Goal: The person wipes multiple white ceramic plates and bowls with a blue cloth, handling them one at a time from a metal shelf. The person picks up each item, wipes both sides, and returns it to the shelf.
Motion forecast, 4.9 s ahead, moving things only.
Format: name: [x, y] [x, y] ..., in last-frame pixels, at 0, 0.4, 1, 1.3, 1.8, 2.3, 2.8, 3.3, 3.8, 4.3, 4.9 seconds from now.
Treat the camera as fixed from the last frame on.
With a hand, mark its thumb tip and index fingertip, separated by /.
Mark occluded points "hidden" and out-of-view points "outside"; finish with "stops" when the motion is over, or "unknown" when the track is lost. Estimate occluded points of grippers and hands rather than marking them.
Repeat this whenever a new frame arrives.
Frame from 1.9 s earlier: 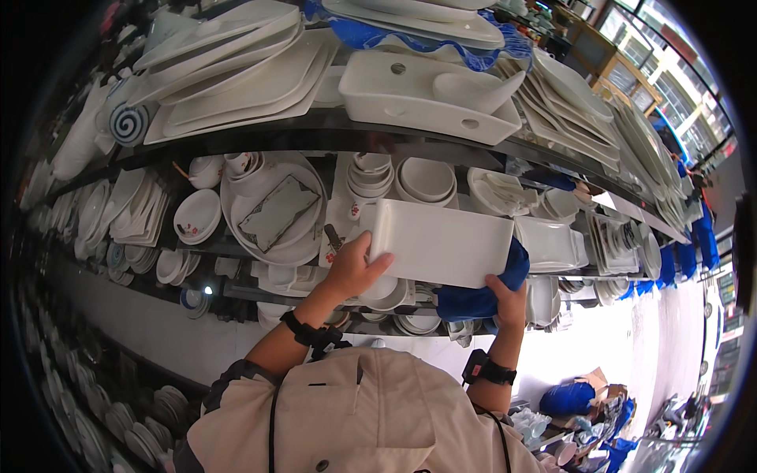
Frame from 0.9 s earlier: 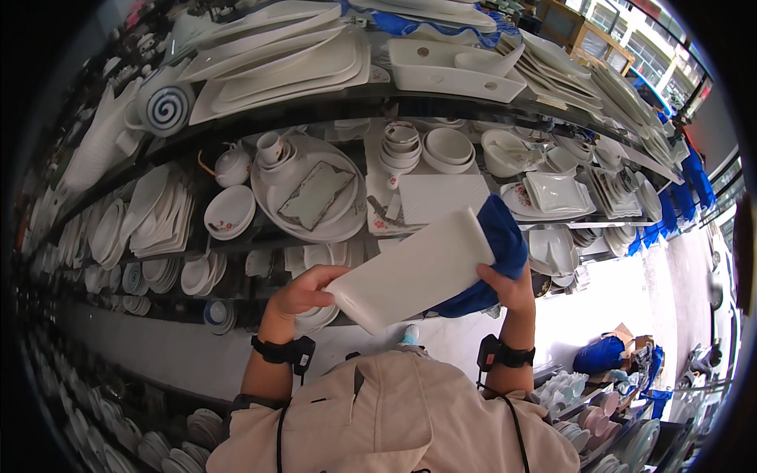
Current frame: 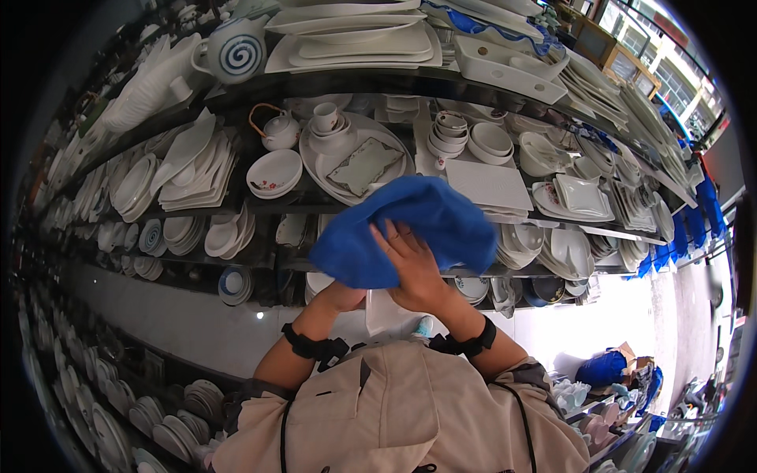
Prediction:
blue cloth: [408, 227] [380, 256] [434, 223] [443, 215] [437, 268] [451, 257] [441, 272] [456, 267] [466, 245] [478, 248] [412, 285]
white rectangular plate with raised ends: [388, 307] [353, 205] [392, 248] [392, 234] [406, 232] [409, 234] [379, 213] [403, 206] [419, 264] [415, 265] [373, 212]
left hand: [377, 258]/[388, 237] [321, 217]/[367, 207] [370, 245]/[394, 240] [386, 253]/[395, 230] [384, 235]/[392, 228] [389, 238]/[394, 226] [357, 220]/[362, 201] [383, 229]/[383, 201] [396, 257]/[394, 228] [390, 265]/[381, 259] [357, 228]/[364, 226]
right hand: [387, 273]/[373, 227] [394, 304]/[361, 274] [421, 263]/[402, 221] [419, 244]/[424, 207] [424, 250]/[432, 225] [427, 250]/[439, 219] [437, 264]/[434, 236] [460, 245]/[464, 229] [453, 259]/[458, 246] [453, 263]/[467, 240] [403, 264]/[406, 246]

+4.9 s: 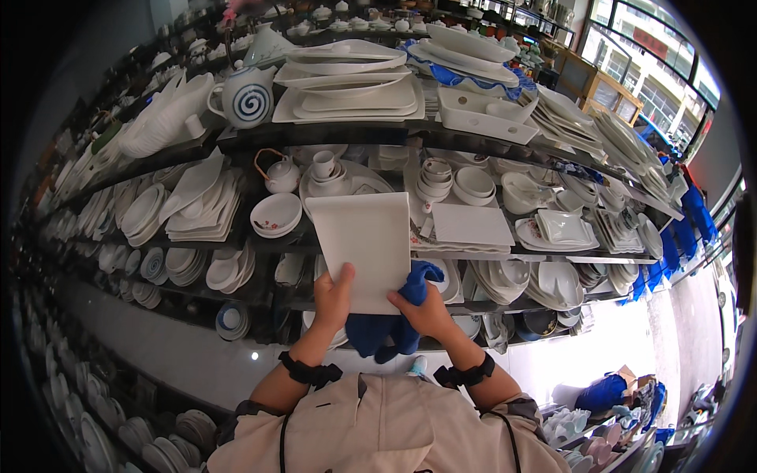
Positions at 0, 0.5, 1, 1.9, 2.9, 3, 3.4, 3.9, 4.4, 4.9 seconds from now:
blue cloth: [400, 317] [438, 285] [442, 302] [533, 298] [412, 281] [406, 281] [387, 254] [381, 251] stops
white rectangular plate with raised ends: [364, 252] [391, 279] [375, 261] [480, 319] [389, 237] [386, 235] [369, 216] [365, 212] stops
left hand: [351, 266]/[356, 264] [368, 286]/[368, 282] [365, 277]/[366, 272] [458, 328]/[453, 318] [380, 282]/[352, 232] [375, 283]/[348, 229] [349, 261]/[338, 216] [351, 250]/[340, 218] stops
right hand: [391, 297]/[394, 282] [412, 276]/[415, 266] [427, 301]/[427, 291] [522, 320]/[506, 295] [410, 252]/[411, 249] [407, 247]/[408, 244] [387, 221]/[389, 223] [376, 223]/[385, 225] [373, 225]/[389, 233] [373, 225]/[389, 234]

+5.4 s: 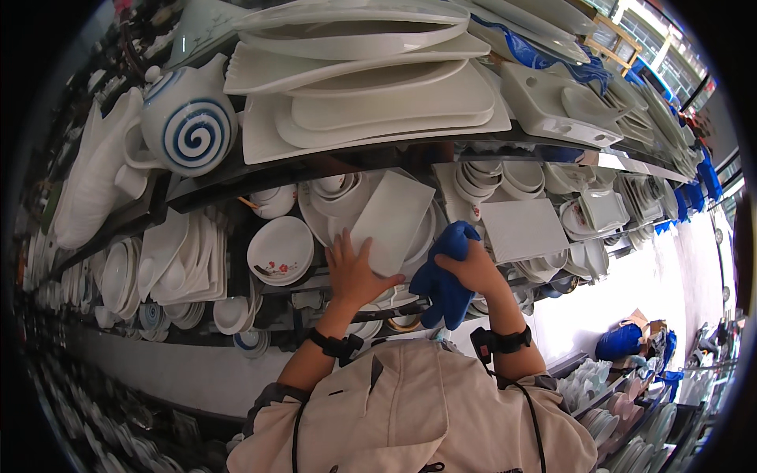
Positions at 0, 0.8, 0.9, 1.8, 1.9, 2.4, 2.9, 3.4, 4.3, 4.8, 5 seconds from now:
blue cloth: [445, 278] [537, 281] [559, 279] [547, 255] [547, 253] [553, 253] [584, 257] [560, 289] [510, 359] [544, 335] [554, 380]
flat white wave-textured plate: [524, 229] [524, 229] [524, 229] [514, 228] [514, 229] [522, 228] [552, 241] [530, 294] [462, 403] [484, 390] [496, 388]
left hand: [400, 278]/[369, 240] [455, 253]/[443, 239] [475, 251]/[463, 240] [484, 238]/[464, 241] [484, 238]/[465, 242] [493, 239]/[473, 243] [517, 256]/[506, 238] [503, 309]/[521, 285] [470, 414]/[475, 375] [441, 443]/[468, 391] [431, 403]/[433, 366]
right hand: [438, 257]/[446, 252] [552, 262]/[547, 252] [575, 260]/[570, 250] [544, 235]/[546, 226] [543, 234]/[546, 225] [551, 233]/[550, 230] [578, 253]/[575, 233] [561, 274]/[557, 261] [480, 399]/[478, 381] [538, 331]/[533, 305] [563, 365]/[544, 332]

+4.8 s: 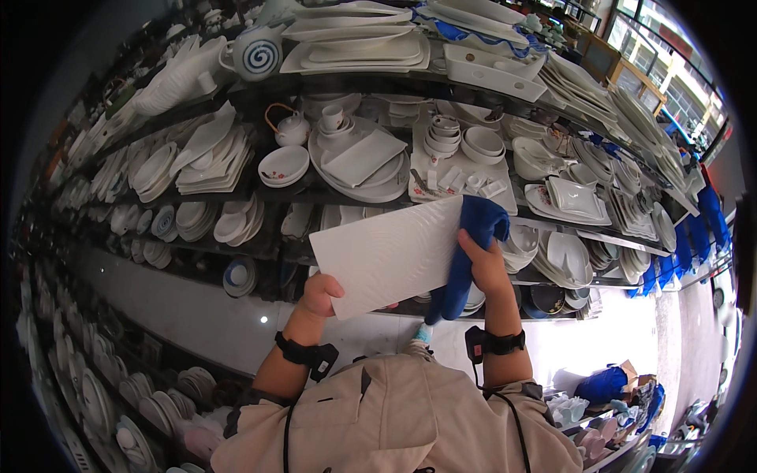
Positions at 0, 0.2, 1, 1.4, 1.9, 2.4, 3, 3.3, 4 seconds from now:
blue cloth: [471, 248] [475, 288] [432, 300] [461, 252] [395, 309] [397, 312] [444, 265] [447, 237] [409, 229]
flat white wave-textured plate: [388, 254] [402, 258] [414, 234] [380, 214] [430, 237] [410, 233] [378, 216] [391, 202] [387, 177]
left hand: [334, 295]/[371, 245] [341, 259]/[356, 237] [381, 248]/[362, 222] [353, 232]/[354, 218] [395, 242]/[382, 216] [380, 241]/[337, 201] [353, 231]/[305, 204] [372, 217]/[320, 194] [363, 192]/[323, 188]
right hand: [459, 233]/[461, 217] [480, 262]/[464, 231] [450, 233]/[422, 215] [496, 265]/[469, 229] [413, 238]/[394, 222] [421, 233]/[392, 230] [472, 213]/[437, 208] [451, 200]/[452, 198] [405, 195]/[403, 191]

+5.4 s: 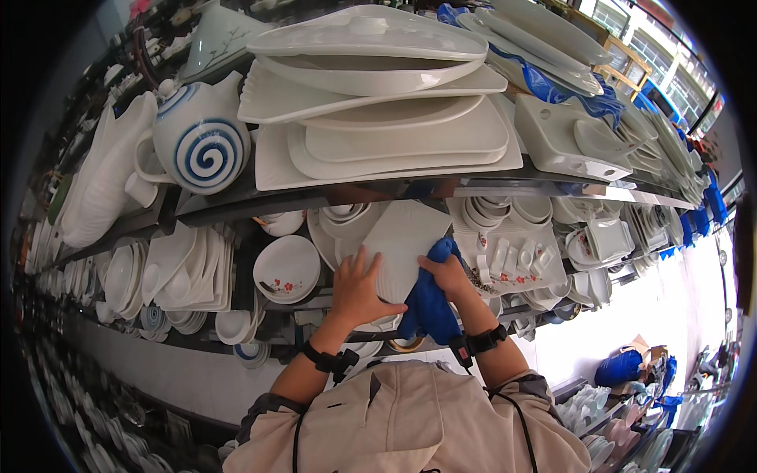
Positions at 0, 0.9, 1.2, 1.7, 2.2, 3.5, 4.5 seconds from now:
blue cloth: [432, 298] [463, 300] [463, 306] [497, 313] [566, 306] [634, 255] [619, 246]
left hand: [400, 308]/[378, 254] [401, 306]/[378, 255] [401, 309]/[377, 256] [422, 295]/[413, 268] [502, 282]/[496, 267] [586, 251]/[573, 249] [588, 247]/[577, 247]
right hand: [420, 258]/[420, 260] [462, 279]/[462, 275] [467, 286]/[464, 279] [508, 296]/[501, 288] [572, 296]/[563, 287] [634, 246]/[634, 240] [618, 232]/[617, 229]

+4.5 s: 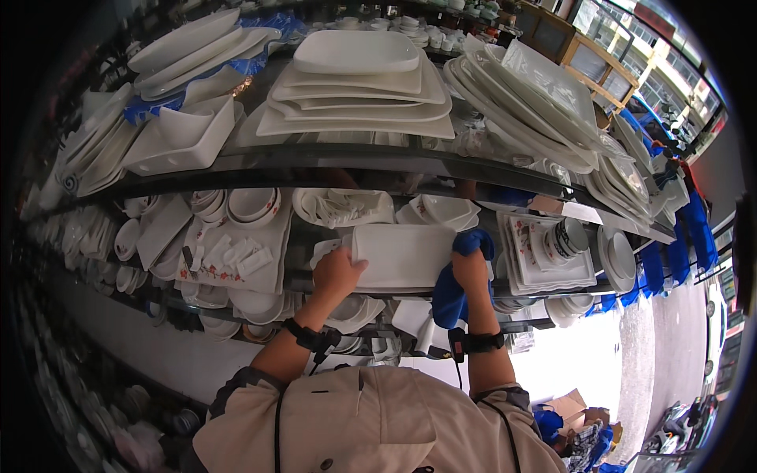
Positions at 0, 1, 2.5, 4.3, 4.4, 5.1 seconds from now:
blue cloth: [459, 274] [328, 292] [224, 357] [204, 376] [206, 375] [187, 372]
white rounded-corner rimmed plate: [403, 257] [248, 313] [169, 349] [149, 341] [151, 340] [182, 392]
left hand: [365, 263]/[349, 261] [196, 347]/[225, 301] [146, 386]/[147, 341] [133, 354]/[140, 333] [135, 353]/[143, 333] [182, 389]/[177, 377]
right hand: [454, 252]/[465, 249] [309, 298]/[315, 285] [214, 331]/[211, 314] [191, 371]/[191, 340] [191, 366]/[193, 337] [188, 390]/[182, 374]

